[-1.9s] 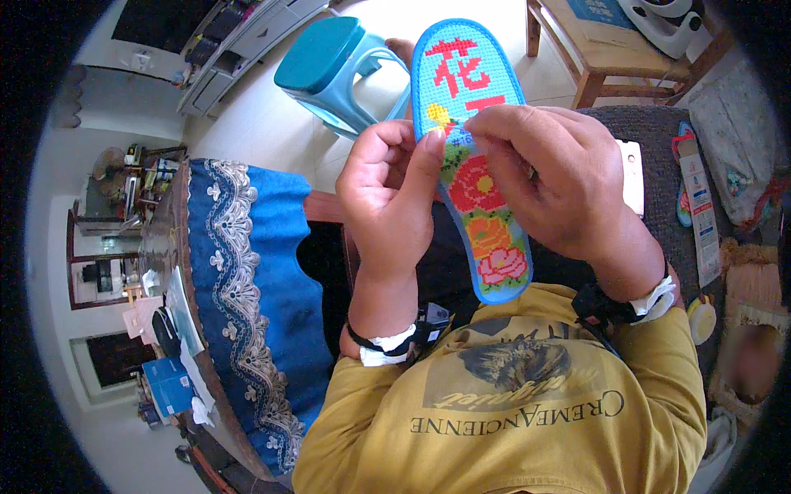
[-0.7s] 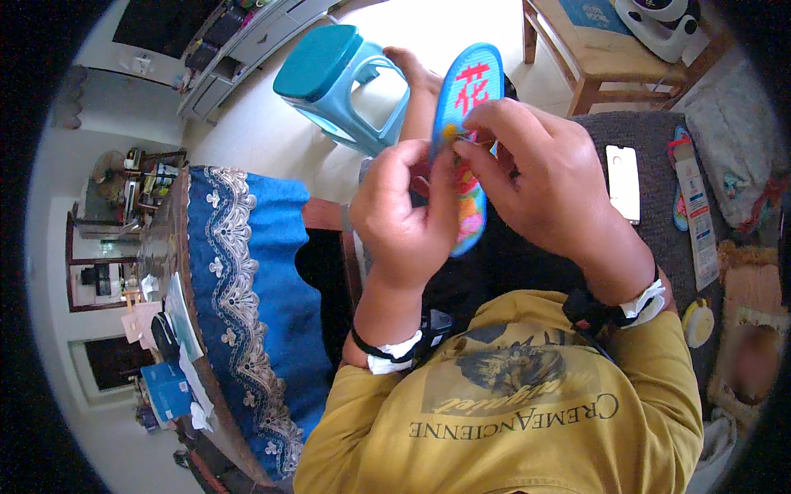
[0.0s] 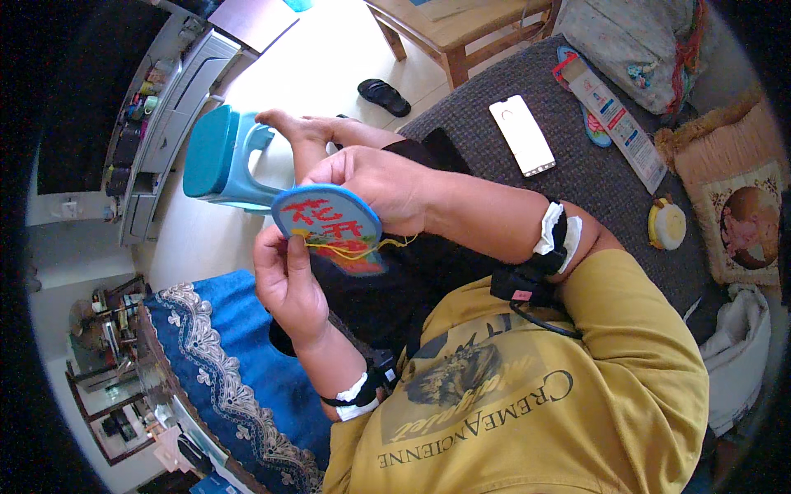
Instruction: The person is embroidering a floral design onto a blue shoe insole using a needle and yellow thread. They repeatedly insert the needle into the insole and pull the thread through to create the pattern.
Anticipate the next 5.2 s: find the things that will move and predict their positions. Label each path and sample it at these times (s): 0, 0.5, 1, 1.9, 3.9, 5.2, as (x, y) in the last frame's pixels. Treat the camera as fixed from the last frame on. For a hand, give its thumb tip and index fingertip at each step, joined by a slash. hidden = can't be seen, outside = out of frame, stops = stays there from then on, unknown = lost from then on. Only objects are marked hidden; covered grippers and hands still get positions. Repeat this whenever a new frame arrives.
blue embroidered shoe insole: (334, 232) (225, 332) (232, 321) (252, 305) (329, 223) (312, 244)
needle with yellow thread: (346, 251) (398, 88) (398, 93) (262, 267) (272, 221) (284, 219)
left hand: (291, 240)/(288, 227) (192, 319)/(195, 297) (224, 275)/(231, 281) (233, 265)/(254, 263) (290, 212)/(292, 217) (276, 237)/(270, 235)
right hand: (302, 206)/(294, 217) (420, 42)/(424, 55) (404, 49)/(395, 41) (298, 263)/(277, 262) (315, 177)/(306, 174) (320, 214)/(303, 213)

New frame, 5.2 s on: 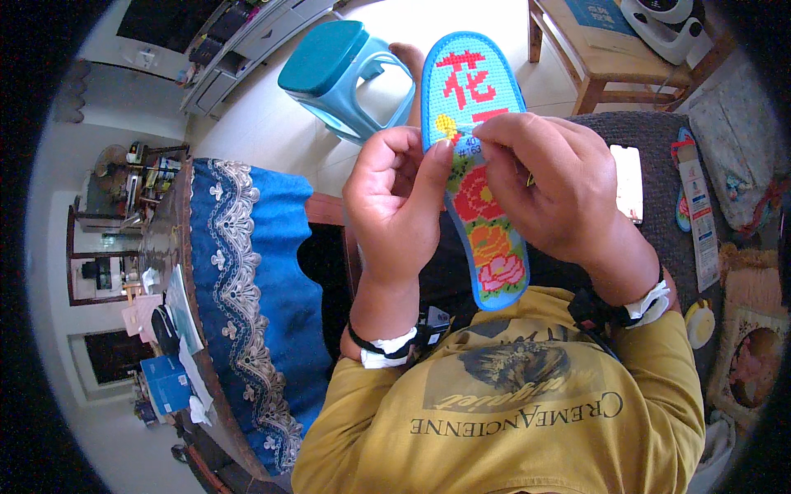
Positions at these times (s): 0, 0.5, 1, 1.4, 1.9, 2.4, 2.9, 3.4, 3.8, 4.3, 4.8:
blue embroidered shoe insole: (476, 169) (473, 168) (456, 116) (452, 139) (475, 167) (468, 172) (468, 168) (464, 167) (457, 163) (371, 139) (361, 124)
needle with yellow thread: (466, 131) (467, 133) (485, 156) (488, 186) (491, 162) (463, 179) (489, 159) (470, 175) (525, 148) (630, 120) (630, 108)
left hand: (445, 143)/(433, 138) (448, 146)/(432, 140) (467, 170)/(480, 173) (433, 164)/(433, 154) (463, 181)/(460, 170) (461, 182)/(456, 170) (454, 178)/(447, 166) (458, 179)/(449, 168) (443, 174)/(434, 163) (355, 152)/(344, 143) (335, 127)/(326, 128)
right hand: (500, 146)/(494, 135) (497, 146)/(493, 136) (508, 151)/(502, 166) (516, 160)/(507, 168) (507, 169)/(502, 164) (481, 183)/(477, 177) (500, 153)/(497, 149) (488, 178)/(486, 171) (535, 129)/(536, 124) (655, 107)/(651, 101) (652, 84)/(646, 82)

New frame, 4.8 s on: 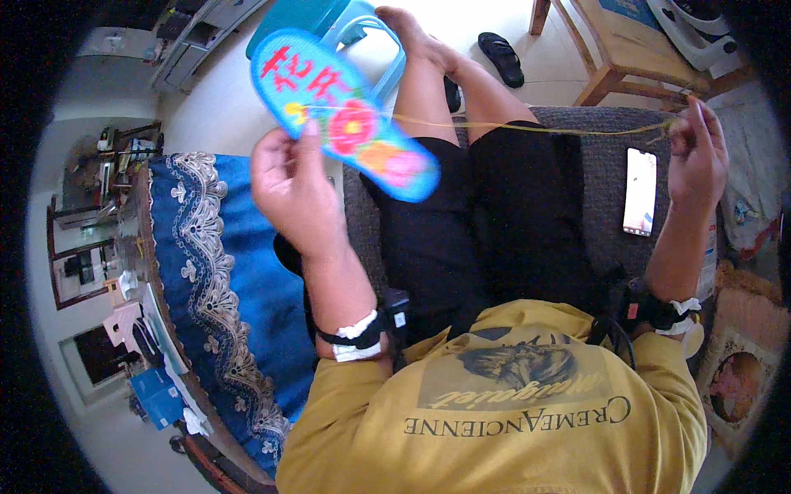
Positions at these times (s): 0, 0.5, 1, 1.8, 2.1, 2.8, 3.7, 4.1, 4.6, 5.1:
blue embroidered shoe insole: (341, 120) (475, 139) (477, 141) (471, 116) (477, 140) (447, 155) (344, 197) (374, 182) (382, 181) (381, 181)
needle with yellow thread: (665, 123) (466, 100) (468, 101) (469, 105) (482, 120) (567, 101) (406, 125) (428, 128) (431, 140) (428, 144)
left hand: (307, 127)/(296, 127) (453, 119)/(431, 114) (457, 126)/(434, 117) (464, 133)/(445, 124) (457, 138)/(442, 132) (390, 150)/(394, 117) (338, 137)/(356, 140) (379, 129)/(404, 132) (386, 122)/(417, 119) (372, 104)/(408, 94)
right hand: (694, 105)/(688, 100) (508, 121)/(497, 106) (505, 118)/(493, 105) (492, 118)/(492, 104) (516, 102)/(519, 101) (599, 66)/(584, 59) (430, 114)/(432, 111) (461, 144)/(457, 138) (461, 186)/(468, 150) (461, 159)/(456, 146)

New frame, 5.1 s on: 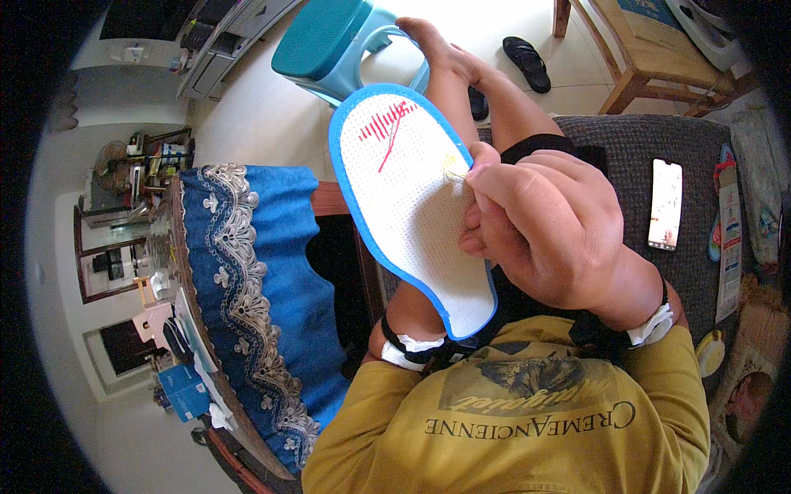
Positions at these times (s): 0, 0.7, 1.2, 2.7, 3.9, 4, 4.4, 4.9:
blue embroidered shoe insole: (414, 207) (454, 200) (530, 227) (502, 208) (459, 180) (491, 190) (500, 207) (502, 208)
needle with yellow thread: (459, 177) (461, 166) hidden (493, 151) (603, 163) (543, 177) (491, 177) (494, 179)
left hand: (403, 129)/(439, 121) (428, 168)/(467, 160) (502, 195)/(483, 195) (470, 181)/(458, 188) (398, 168)/(393, 156) (438, 176)/(424, 161) (468, 195)/(447, 175) (472, 197)/(448, 182)
right hand: (491, 191)/(486, 180) (501, 179)/(484, 164) (545, 136)/(505, 114) (542, 142)/(537, 127) (656, 113)/(646, 91) (587, 166)/(580, 149) (544, 196)/(534, 188) (539, 196)/(533, 188)

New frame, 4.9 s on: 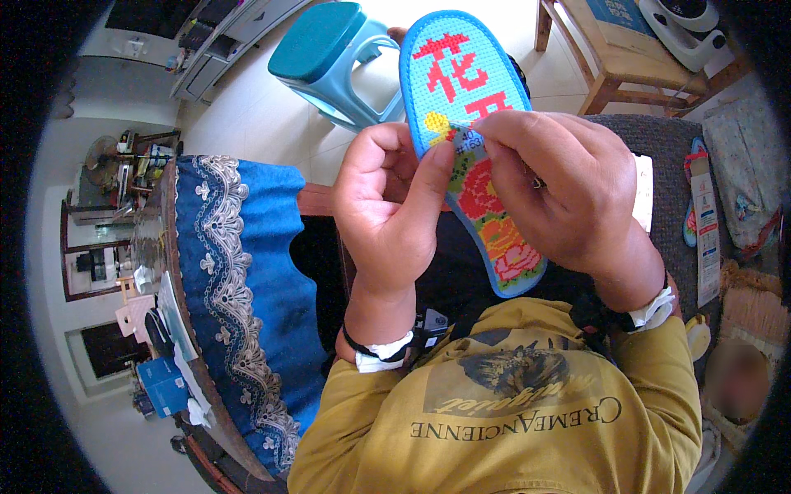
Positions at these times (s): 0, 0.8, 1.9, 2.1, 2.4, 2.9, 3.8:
blue embroidered shoe insole: (472, 156) (473, 150) (237, 253) (268, 238) (364, 203) (388, 205) (505, 202)
needle with yellow thread: (463, 126) (470, 145) (619, 108) (639, 103) (510, 163) (433, 175) hidden
left hand: (446, 145)/(426, 135) (442, 149)/(429, 141) (203, 220)/(209, 204) (234, 192)/(249, 178) (319, 156)/(416, 129) (305, 148)/(395, 69) (453, 168)/(455, 148)
right hand: (502, 142)/(495, 129) (537, 102)/(536, 102) (640, 86)/(641, 99) (665, 87)/(661, 90) (553, 113)/(545, 103) (475, 189)/(469, 179) (508, 172)/(482, 135)

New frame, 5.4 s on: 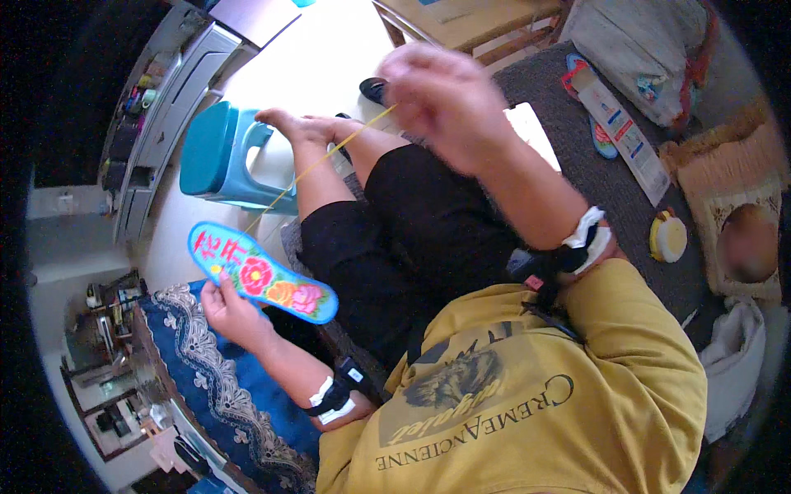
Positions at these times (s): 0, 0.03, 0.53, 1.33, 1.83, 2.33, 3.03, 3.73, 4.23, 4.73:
blue embroidered shoe insole: (257, 274) (252, 283) (305, 238) (326, 236) (326, 221) (317, 214) (273, 254) (242, 296) (266, 284) (262, 289)
needle with yellow thread: (386, 112) (408, 93) (401, 113) (307, 217) (304, 213) (315, 209) (374, 98) (377, 137) (264, 257) (261, 261)
left hand: (220, 275)/(219, 275) (215, 283)/(215, 284) (263, 236)/(258, 231) (299, 235)/(289, 234) (313, 228)/(297, 235) (298, 228)/(287, 223) (237, 252)/(234, 215) (200, 287)/(226, 212) (252, 232)/(301, 262) (258, 247)/(290, 224)
right hand: (394, 71)/(385, 77) (425, 52)/(414, 56) (414, 65)/(398, 61) (340, 212)/(323, 210) (335, 214)/(319, 212) (330, 146)/(330, 149) (409, 45)/(392, 51) (385, 65)/(375, 55) (305, 252)/(286, 250) (303, 256)/(281, 254)

